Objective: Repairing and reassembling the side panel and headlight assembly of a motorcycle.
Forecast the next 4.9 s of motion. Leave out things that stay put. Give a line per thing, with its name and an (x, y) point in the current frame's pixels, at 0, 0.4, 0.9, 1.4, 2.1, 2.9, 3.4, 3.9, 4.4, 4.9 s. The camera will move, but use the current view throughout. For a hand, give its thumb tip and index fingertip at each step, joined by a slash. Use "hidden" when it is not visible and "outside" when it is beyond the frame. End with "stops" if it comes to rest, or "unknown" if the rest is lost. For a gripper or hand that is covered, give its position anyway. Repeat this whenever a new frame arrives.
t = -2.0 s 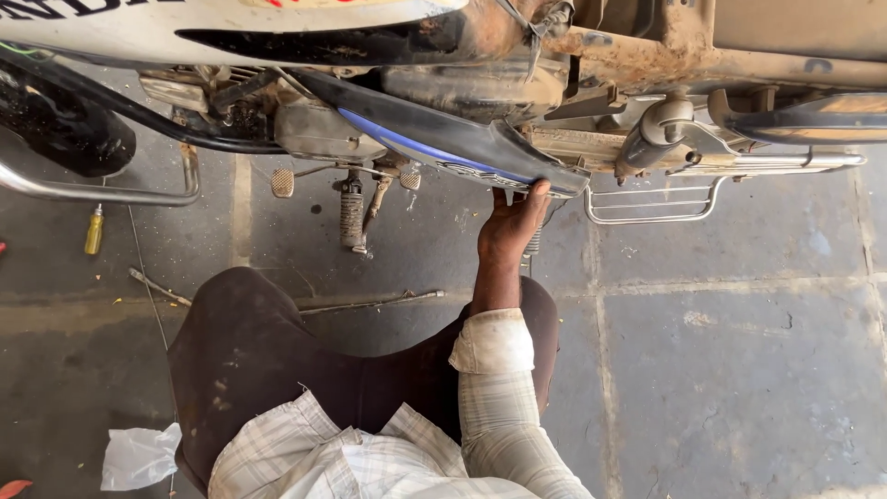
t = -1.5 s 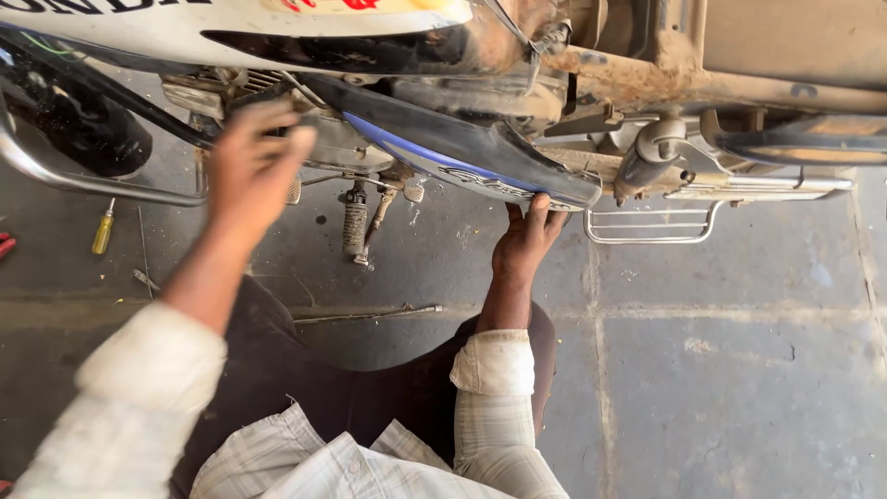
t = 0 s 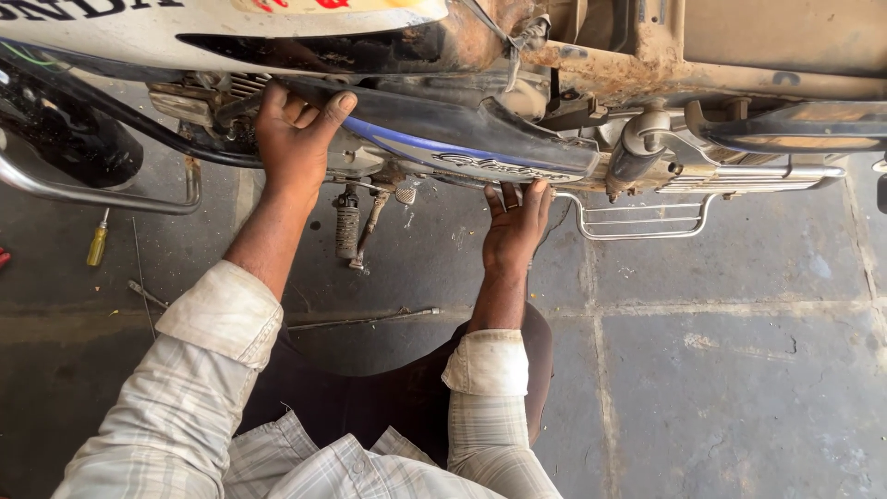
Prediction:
black and silver motorcycle side panel with blue stripe: (446, 140) (446, 141) (438, 145) (423, 154) (449, 143) (487, 143) (492, 148) (487, 149) (466, 163) (426, 172)
left hand: (347, 100)/(314, 72) (346, 99)/(310, 83) (347, 103)/(301, 67) (352, 113)/(290, 64) (350, 102)/(313, 82) (541, 119)/(560, 47) (542, 129)/(559, 35) (544, 121)/(550, 53) (547, 131)/(554, 43) (538, 77)/(553, 46)
right hand: (543, 183)/(537, 164) (542, 188)/(528, 169) (534, 193)/(517, 177) (517, 207)/(493, 187) (538, 186)/(521, 169) (541, 171)/(547, 169) (554, 170)/(576, 152) (546, 161)/(553, 150) (545, 173)/(549, 150) (528, 211)/(524, 182)

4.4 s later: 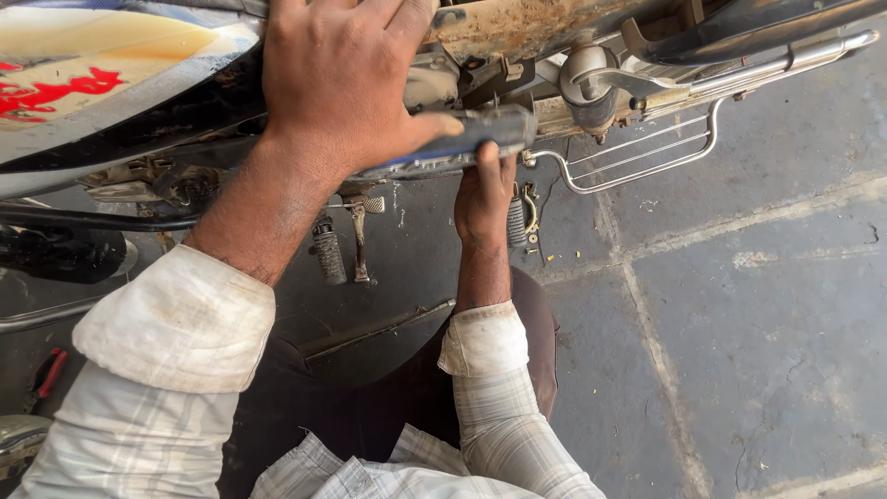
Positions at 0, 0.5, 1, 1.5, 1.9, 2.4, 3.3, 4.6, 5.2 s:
black and silver motorcycle side panel with blue stripe: (402, 159) (364, 182) (359, 175) (360, 167) (350, 174) (344, 176) (329, 216) (314, 242) (330, 225)
left hand: (455, 109)/(417, 6) (418, 50)/(417, 9) (396, 45)/(407, 24) (395, 76)/(377, 38) (399, 72)/(379, 34) (363, 78)/(362, 52) (366, 64)/(370, 29) (155, 207)/(166, 199) (186, 172)/(206, 150)
right hand: (487, 146)/(494, 114) (483, 192)/(479, 156) (475, 190)/(470, 165) (463, 179)/(468, 162) (458, 188)/(461, 172) (455, 186)/(458, 174) (429, 254)/(443, 231) (389, 324)/(455, 261) (428, 297)/(458, 231)

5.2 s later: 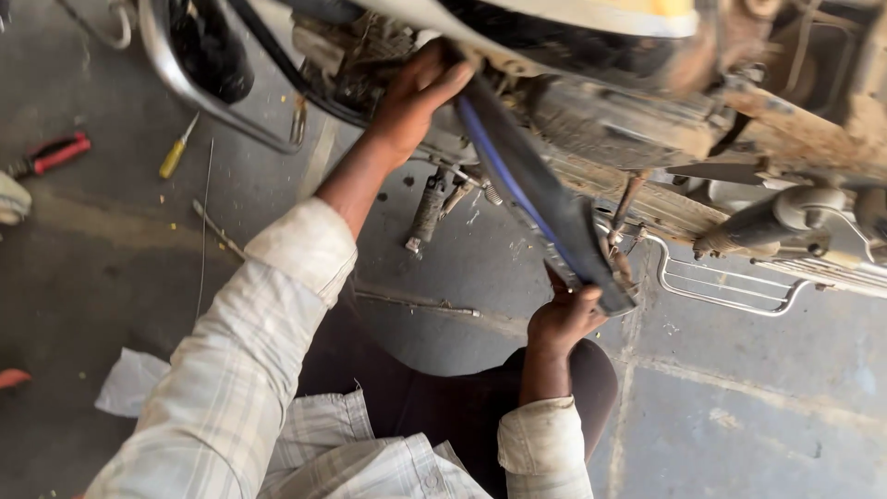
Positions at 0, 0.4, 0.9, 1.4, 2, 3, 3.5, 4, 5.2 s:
black and silver motorcycle side panel with blue stripe: (534, 187) (538, 181) (572, 158) (556, 170) (571, 176) (576, 169) (539, 152) (575, 158) (589, 152)
left hand: (459, 70)/(469, 63) (470, 73)/(478, 39) (488, 81)/(474, 29) (492, 85)/(448, 30) (512, 106)/(513, 76) (517, 110)/(516, 73) (458, 95)/(438, 63) (481, 80)/(472, 47) (435, 43)/(458, 20)
right hand: (589, 293)/(618, 255) (626, 283)/(624, 245) (691, 238)/(673, 210) (634, 272)/(678, 246) (631, 262)/(676, 240) (646, 245)/(678, 223) (643, 223)/(641, 209) (666, 237)/(656, 221) (680, 246)/(662, 195)

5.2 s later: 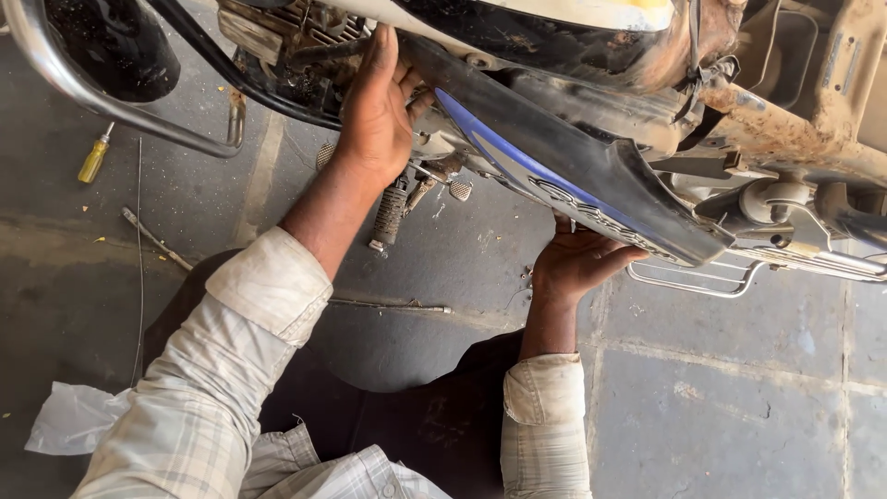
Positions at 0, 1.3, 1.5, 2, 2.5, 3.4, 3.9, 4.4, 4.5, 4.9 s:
black and silver motorcycle side panel with blue stripe: (557, 159) (564, 147) (561, 143) (563, 145) (569, 148) (563, 144) (556, 138) (556, 142) (550, 135) (555, 129)
left hand: (383, 43)/(408, 13) (431, 60)/outside (385, 40)/(409, 3) (379, 34)/(412, 1) (394, 35)/(414, 21) (401, 58)/(415, 30) (488, 114)/(431, 35) (485, 116)/(437, 54) (486, 110)/(439, 60) (488, 112)/(444, 61)
right hand: (652, 255)/(630, 197) (649, 239)/(618, 194) (635, 225)/(611, 192) (637, 226)/(598, 188) (646, 227)/(607, 188) (578, 198)/(515, 146) (577, 194)/(515, 148) (674, 219)/(698, 205) (666, 215)/(675, 199) (681, 197)/(664, 171)

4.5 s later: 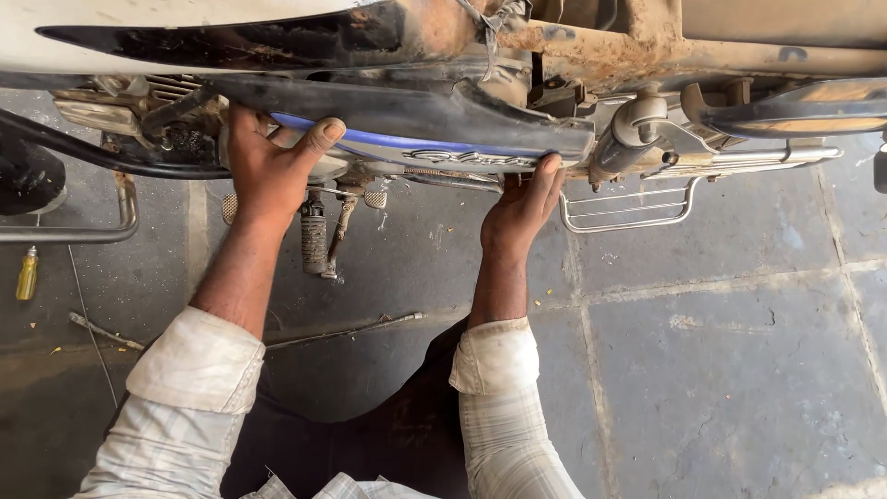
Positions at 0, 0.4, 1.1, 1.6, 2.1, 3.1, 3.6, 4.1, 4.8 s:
black and silver motorcycle side panel with blue stripe: (416, 128) (417, 120) (432, 122) (439, 155) (408, 166) (401, 167) (431, 161) (436, 139) (416, 127)
left hand: (331, 125)/(279, 89) (337, 126)/(283, 89) (463, 145)/(432, 129) (517, 40)/(536, 13) (496, 47)/(529, 42) (477, 51)/(448, 24) (469, 59)/(433, 12) (477, 59)/(445, 13) (522, 63)/(513, 22)
right hand: (558, 170)/(573, 149) (561, 149)/(550, 125) (544, 140)/(611, 128) (553, 159)/(587, 136) (542, 183)/(572, 157) (526, 193)/(534, 164) (537, 186)/(563, 152) (515, 174)/(552, 149) (508, 151)/(538, 141)

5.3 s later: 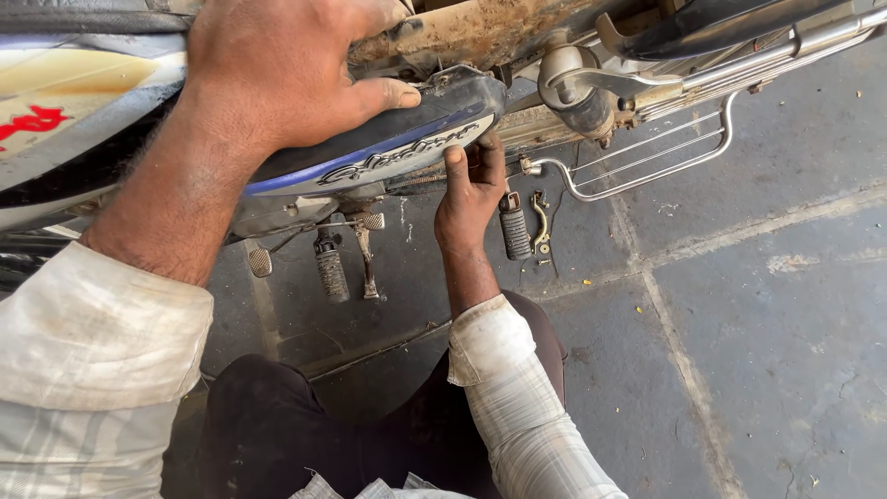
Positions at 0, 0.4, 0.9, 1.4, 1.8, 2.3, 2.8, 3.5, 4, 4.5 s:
left hand: (409, 104)/(385, 20) (410, 102)/(376, 22) (408, 123)/(390, 20) unknown
right hand: (451, 149)/(473, 128) (447, 153)/(454, 147) (444, 152)/(447, 144) (457, 154)/(440, 154) (459, 157)/(433, 151) (463, 162)/(436, 151) (435, 157)/(445, 153) (430, 155)/(443, 154) (433, 155)/(448, 150) (459, 178)/(457, 163)

